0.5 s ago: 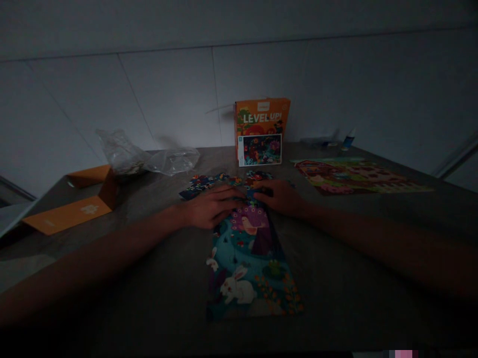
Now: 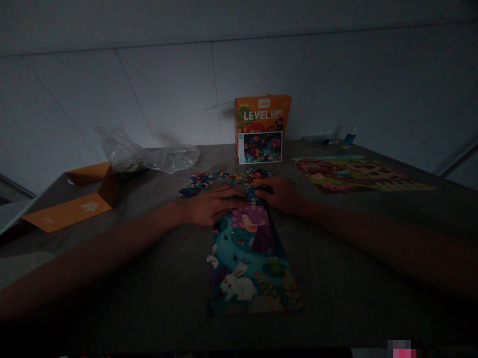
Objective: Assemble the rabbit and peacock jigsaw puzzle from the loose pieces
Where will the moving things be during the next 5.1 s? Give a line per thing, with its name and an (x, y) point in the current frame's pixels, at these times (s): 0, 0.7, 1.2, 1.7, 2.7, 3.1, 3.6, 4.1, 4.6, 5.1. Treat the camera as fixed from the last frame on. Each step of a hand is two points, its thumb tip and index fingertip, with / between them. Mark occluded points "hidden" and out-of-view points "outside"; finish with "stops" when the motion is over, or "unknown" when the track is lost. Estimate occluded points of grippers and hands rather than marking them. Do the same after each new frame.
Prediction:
dark purple puzzle piece with orange back: hidden hidden hidden hidden hidden hidden (257, 185) (258, 182) (258, 181) (245, 191)
left hand: (231, 211)/(251, 207) (230, 210)/(252, 206) (230, 211)/(252, 207) (230, 211)/(250, 206) (226, 198)/(229, 200) (215, 208)/(217, 210) (219, 208)/(223, 211) (245, 243)/(267, 222) (247, 243)/(267, 217) (240, 199)/(244, 193)
right hand: (255, 192)/(252, 191) (255, 193)/(251, 192) (255, 194)/(251, 193) (256, 194)/(249, 193) (262, 198)/(254, 202) (261, 197)/(253, 201) (261, 195)/(255, 197) (264, 185)/(264, 179) (264, 184)/(263, 178) (251, 197)/(250, 199)

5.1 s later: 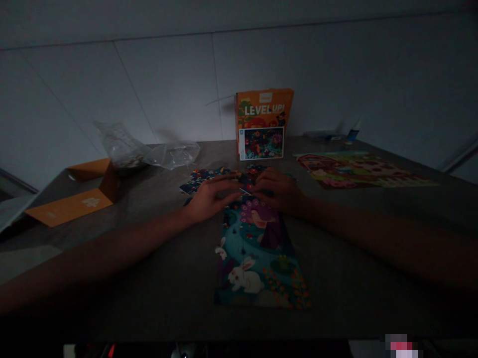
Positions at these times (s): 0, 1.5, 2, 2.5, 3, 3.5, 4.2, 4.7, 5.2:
dark purple puzzle piece with orange back: (246, 187) (227, 178) (224, 181) hidden hidden hidden hidden hidden hidden
red patterned puzzle piece: hidden hidden (263, 179) (262, 179) (254, 177) (245, 185) (238, 179) (230, 180) hidden
left hand: (240, 194)/(244, 190) (227, 186)/(228, 176) (229, 190)/(232, 187) (235, 198)/(239, 200) (236, 195)/(241, 170) (238, 194)/(246, 174) (230, 187)/(233, 169) (223, 184)/(229, 176) (226, 187)/(230, 184)

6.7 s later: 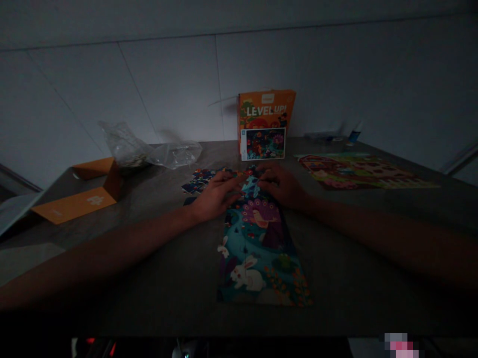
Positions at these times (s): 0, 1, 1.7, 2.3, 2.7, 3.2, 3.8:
light blue patterned puzzle piece: (251, 186) (247, 186) (234, 181) (235, 181) (235, 181) (235, 181) hidden
dark blue floral puzzle piece: hidden hidden hidden hidden (272, 175) (273, 175) (249, 185)
left hand: (240, 196)/(249, 177) (236, 187)/(242, 186) (227, 188)/(228, 186) (228, 189)/(228, 186) (227, 189)/(228, 186) (228, 189)/(228, 186) (237, 193)/(243, 173)
right hand: (258, 184)/(253, 173) (257, 185)/(251, 180) (264, 181)/(261, 176) (266, 179)/(268, 177) (267, 179)/(275, 173) (267, 180)/(272, 170) (259, 182)/(254, 180)

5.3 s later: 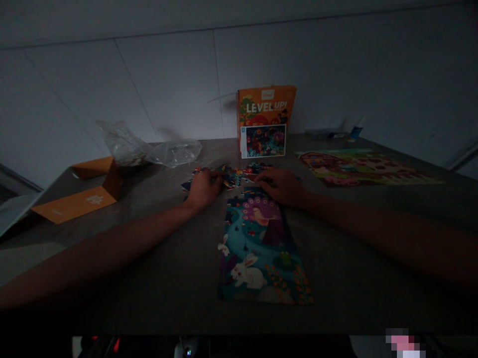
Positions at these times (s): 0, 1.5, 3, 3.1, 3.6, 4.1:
dark teal puzzle piece: hidden hidden (273, 182) (268, 186) (249, 186) (276, 180)
left hand: (219, 178)/(226, 176) (234, 192)/(240, 195) (243, 200)/(256, 190) (248, 210)/(263, 199) (237, 187)/(247, 184) (219, 168)/(223, 170)
right hand: (259, 182)/(254, 183) (271, 178)/(272, 170) (268, 157)/(276, 174) (265, 161)/(271, 176) (252, 184)/(252, 187) (273, 165)/(270, 171)

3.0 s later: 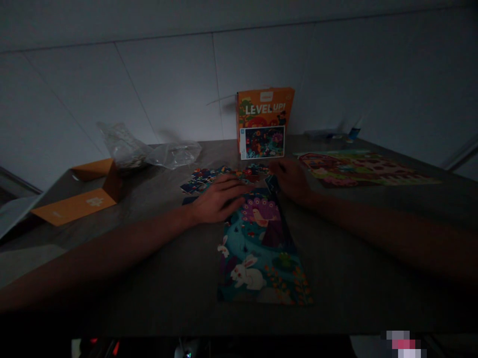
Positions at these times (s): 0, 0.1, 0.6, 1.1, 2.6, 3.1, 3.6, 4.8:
partly assembled rabbit and peacock puzzle: (260, 242) (260, 242) (260, 242) (260, 242) (260, 242) (260, 242) (257, 242) (274, 249)
dark teal puzzle piece: (273, 183) (267, 187) (248, 187) (275, 181) (266, 179) hidden hidden hidden
blue and yellow puzzle piece: hidden hidden hidden hidden hidden hidden (226, 163) (233, 181)
left hand: (243, 201)/(255, 191) (247, 211)/(263, 200) (237, 188)/(246, 186) (219, 169)/(223, 171) (222, 180)/(221, 179) (223, 169)/(217, 171) (228, 165)/(224, 161) (232, 178)/(230, 176)
right hand: (268, 159)/(275, 175) (264, 162)/(271, 177) (252, 186)/(251, 188) (273, 166)/(269, 172) (271, 178)/(264, 178) (271, 178)/(264, 179) (254, 193)/(249, 194) (261, 203)/(253, 208)

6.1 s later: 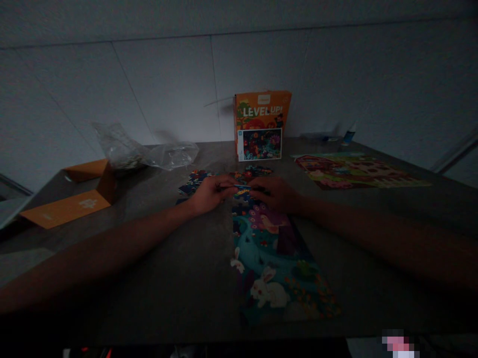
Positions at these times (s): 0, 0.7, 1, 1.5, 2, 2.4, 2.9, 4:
blue and yellow puzzle piece: (242, 188) (242, 194) (243, 197) (243, 198) (241, 195) (241, 196) (240, 195) (245, 198)
left hand: (241, 191)/(239, 190) (238, 195)/(240, 187) (239, 194)/(240, 188) (241, 197)/(239, 193) (236, 192)/(238, 193) (235, 195)/(239, 196) (237, 191)/(243, 190) (241, 203)/(242, 205)
right hand: (250, 194)/(246, 191) (250, 194)/(244, 188) (250, 195)/(242, 187) (251, 195)/(241, 191) (251, 195)/(240, 192) (252, 197)/(243, 199) (252, 197)/(242, 198) (252, 206)/(246, 205)

